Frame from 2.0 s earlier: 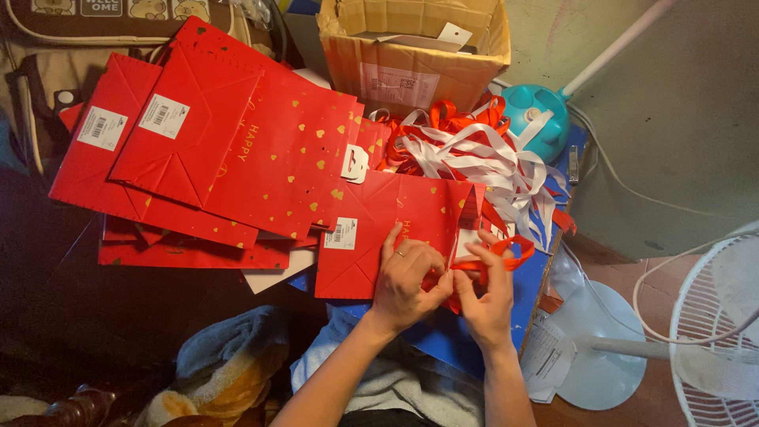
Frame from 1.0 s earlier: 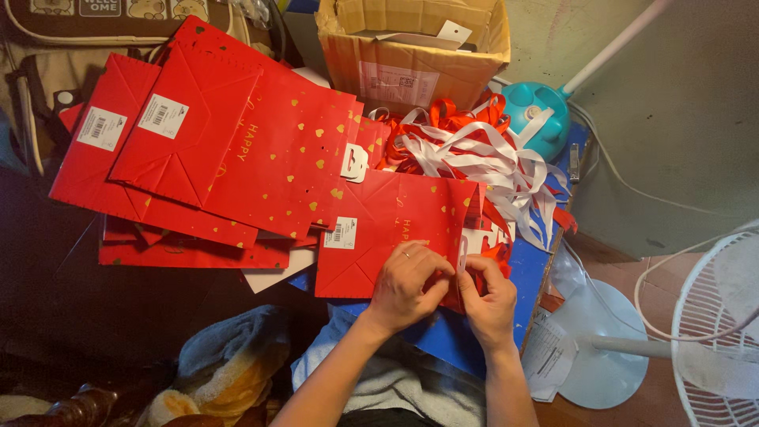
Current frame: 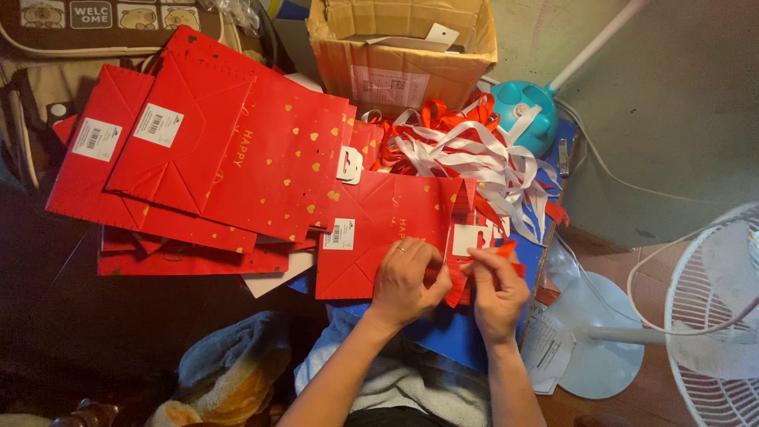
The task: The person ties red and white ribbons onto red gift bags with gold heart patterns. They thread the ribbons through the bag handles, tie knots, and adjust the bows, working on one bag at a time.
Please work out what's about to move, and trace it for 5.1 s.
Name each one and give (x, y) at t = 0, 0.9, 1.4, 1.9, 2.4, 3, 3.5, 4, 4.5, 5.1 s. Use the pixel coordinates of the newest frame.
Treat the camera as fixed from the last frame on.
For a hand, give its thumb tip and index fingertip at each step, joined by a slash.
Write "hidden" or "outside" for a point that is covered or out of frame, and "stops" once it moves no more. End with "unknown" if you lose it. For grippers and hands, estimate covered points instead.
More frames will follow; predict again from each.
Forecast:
red gift bag with gold hearts: (389, 235) (395, 236) (401, 238) (371, 150) (266, 181) stops
red gift bag with gold hearts: hidden hidden hidden (387, 267) (387, 267) (390, 247) stops
red ribbon: (502, 255) (517, 149) (513, 172) stops
white ribbon: hidden hidden hidden hidden hidden (451, 247) (451, 247) (451, 247) (433, 248) (428, 254)
left hand: (447, 267)/(435, 264) (441, 266)/(429, 265) (438, 287)/(447, 275) (461, 366)/(469, 375) (447, 319)/(458, 305) (422, 282)/(423, 267) (422, 275)/(420, 265) (443, 246)/(433, 240) (427, 252)/(418, 250) (416, 254)/(414, 252)
right hand: (476, 262)/(471, 252) (498, 195)/(506, 167) (439, 302)/(477, 246) (441, 222)/(484, 186) (472, 261)/(485, 239) (449, 282)/(450, 269) (438, 181)/(439, 165) (457, 250)/(467, 228) (442, 250)/(436, 235) (441, 247)/(439, 252)

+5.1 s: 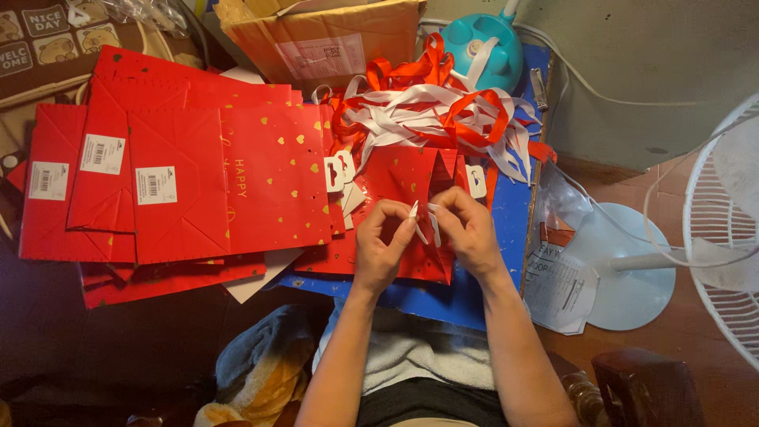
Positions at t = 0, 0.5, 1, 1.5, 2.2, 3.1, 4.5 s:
white ribbon: (416, 221) (411, 210) (399, 206) (388, 208) (375, 205) (389, 209) (392, 217)
left hand: (411, 221)/(409, 220) (417, 210)/(407, 192) (409, 192)/(397, 178) (391, 191)/(389, 186) (382, 188)/(380, 181) (426, 204)/(419, 194) (427, 203)/(421, 202)
right hand: (436, 209)/(436, 214) (443, 199)/(437, 195) (441, 201)/(438, 194) (434, 206)/(435, 198) (433, 208)/(434, 199) (441, 204)/(443, 199) (445, 201)/(445, 194)

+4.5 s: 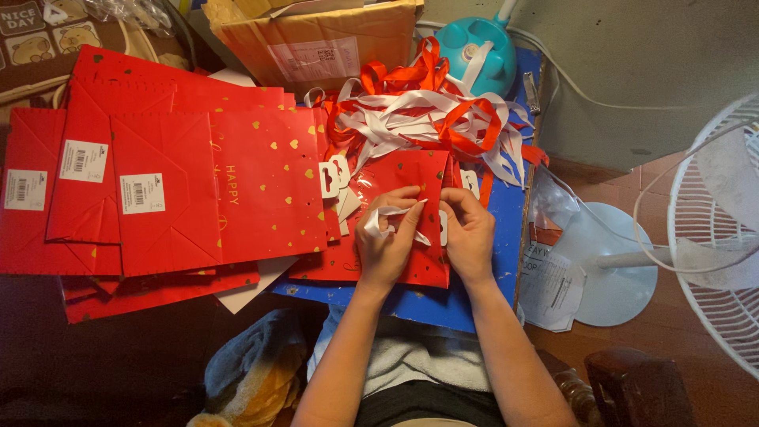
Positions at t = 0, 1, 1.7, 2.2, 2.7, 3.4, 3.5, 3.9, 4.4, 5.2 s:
white ribbon: (385, 219) (396, 232) (407, 240) (411, 245) (417, 248) (468, 221) (478, 217) (497, 220) (498, 236) (503, 240)
left hand: (420, 205)/(413, 204) (411, 225)/(402, 201) (443, 249)/(415, 238) (439, 244)/(414, 245) (435, 242)/(414, 246) (435, 242)/(415, 245) (437, 242)/(416, 245) (436, 243)/(416, 246) (437, 244)/(416, 245) (442, 247)/(420, 241)
right hand: (437, 202)/(437, 196) (441, 200)/(439, 190) (445, 244)/(436, 224) (442, 248)/(437, 236) (437, 250)/(434, 235) (454, 229)/(456, 224) (461, 227)/(465, 216) (453, 231)/(455, 228) (444, 239)/(447, 229) (442, 250)/(437, 235)

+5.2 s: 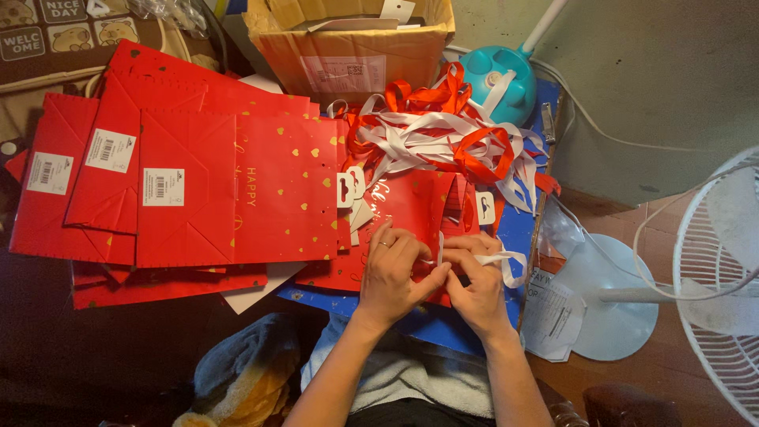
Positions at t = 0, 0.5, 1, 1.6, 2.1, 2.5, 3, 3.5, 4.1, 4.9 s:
red gift bag with gold hearts: (378, 234) (381, 233) (380, 232) (381, 230) (388, 227) (387, 227) (392, 222) (404, 232) (400, 226) (389, 233)
white ribbon: (508, 264) (511, 262) (509, 260) (544, 208) (443, 129) hidden hidden hidden hidden hidden
left hand: (446, 266)/(425, 258) (436, 266)/(434, 258) (443, 275)/(431, 266) (438, 270)/(431, 259) (445, 263)/(440, 254) (431, 261)/(428, 254) (450, 294)/(447, 285) (499, 336)/(499, 335) (441, 277)/(442, 260) (464, 241)/(460, 226)
right hand: (445, 269)/(443, 254) (452, 265)/(450, 258) (454, 266)/(451, 262) (505, 204)/(497, 193) (456, 141)/(451, 115) (458, 254)/(461, 218) (457, 256)/(443, 236) (499, 230)/(490, 204) (502, 244)/(523, 200) (466, 241)/(479, 205)

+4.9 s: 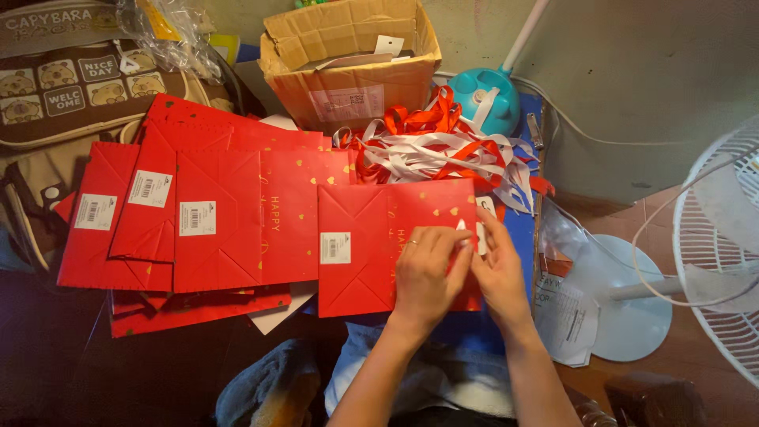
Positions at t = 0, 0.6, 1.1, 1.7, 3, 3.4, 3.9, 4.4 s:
red gift bag with gold hearts: (397, 248) (394, 255) (382, 270) stops
white ribbon: (461, 231) (448, 254) (440, 260) (446, 264) (435, 271) (422, 265) (433, 280) (432, 282)
left hand: (469, 248)/(464, 234) (444, 239)/(437, 231) (436, 250)/(436, 232) (419, 257)/(419, 242) (432, 245)/(427, 238) (409, 242)/(401, 227) (435, 245)/(431, 237) (428, 246)/(427, 238)
right hand: (472, 250)/(480, 215) (466, 239)/(457, 222) (441, 248)/(436, 244) (475, 256)/(441, 241) (445, 247)/(442, 242) stops

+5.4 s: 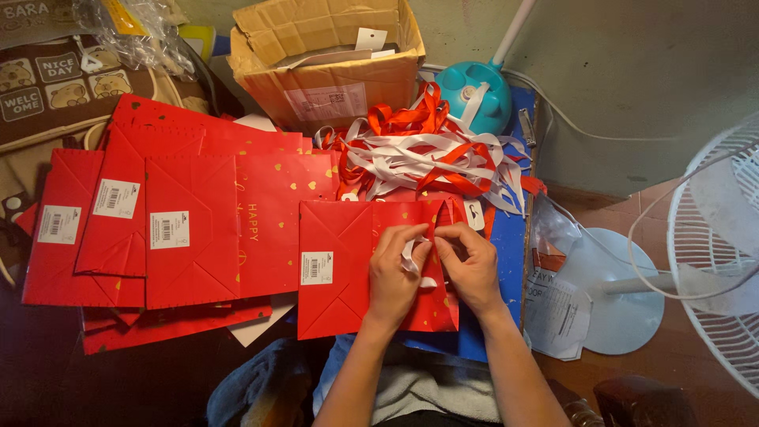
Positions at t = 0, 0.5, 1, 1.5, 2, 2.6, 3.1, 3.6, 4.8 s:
white ribbon: (413, 261) (400, 256) (417, 268) (414, 259) (417, 260) (416, 259) (400, 255) (374, 271) (385, 266)
left hand: (428, 245)/(422, 227) (407, 236)/(401, 226) (416, 240)/(415, 238) (418, 248)/(417, 237) (426, 246)/(422, 237) (424, 247)/(418, 242) (407, 241)/(404, 236) (442, 296)/(432, 272) (442, 284)/(420, 280)
right hand: (436, 242)/(435, 236) (433, 243)/(434, 235) (432, 243)/(432, 235) (434, 243)/(435, 235) (438, 246)/(440, 241) (437, 244)/(437, 239) (435, 241)/(436, 235) (442, 234)/(441, 230) (444, 284)/(445, 278)

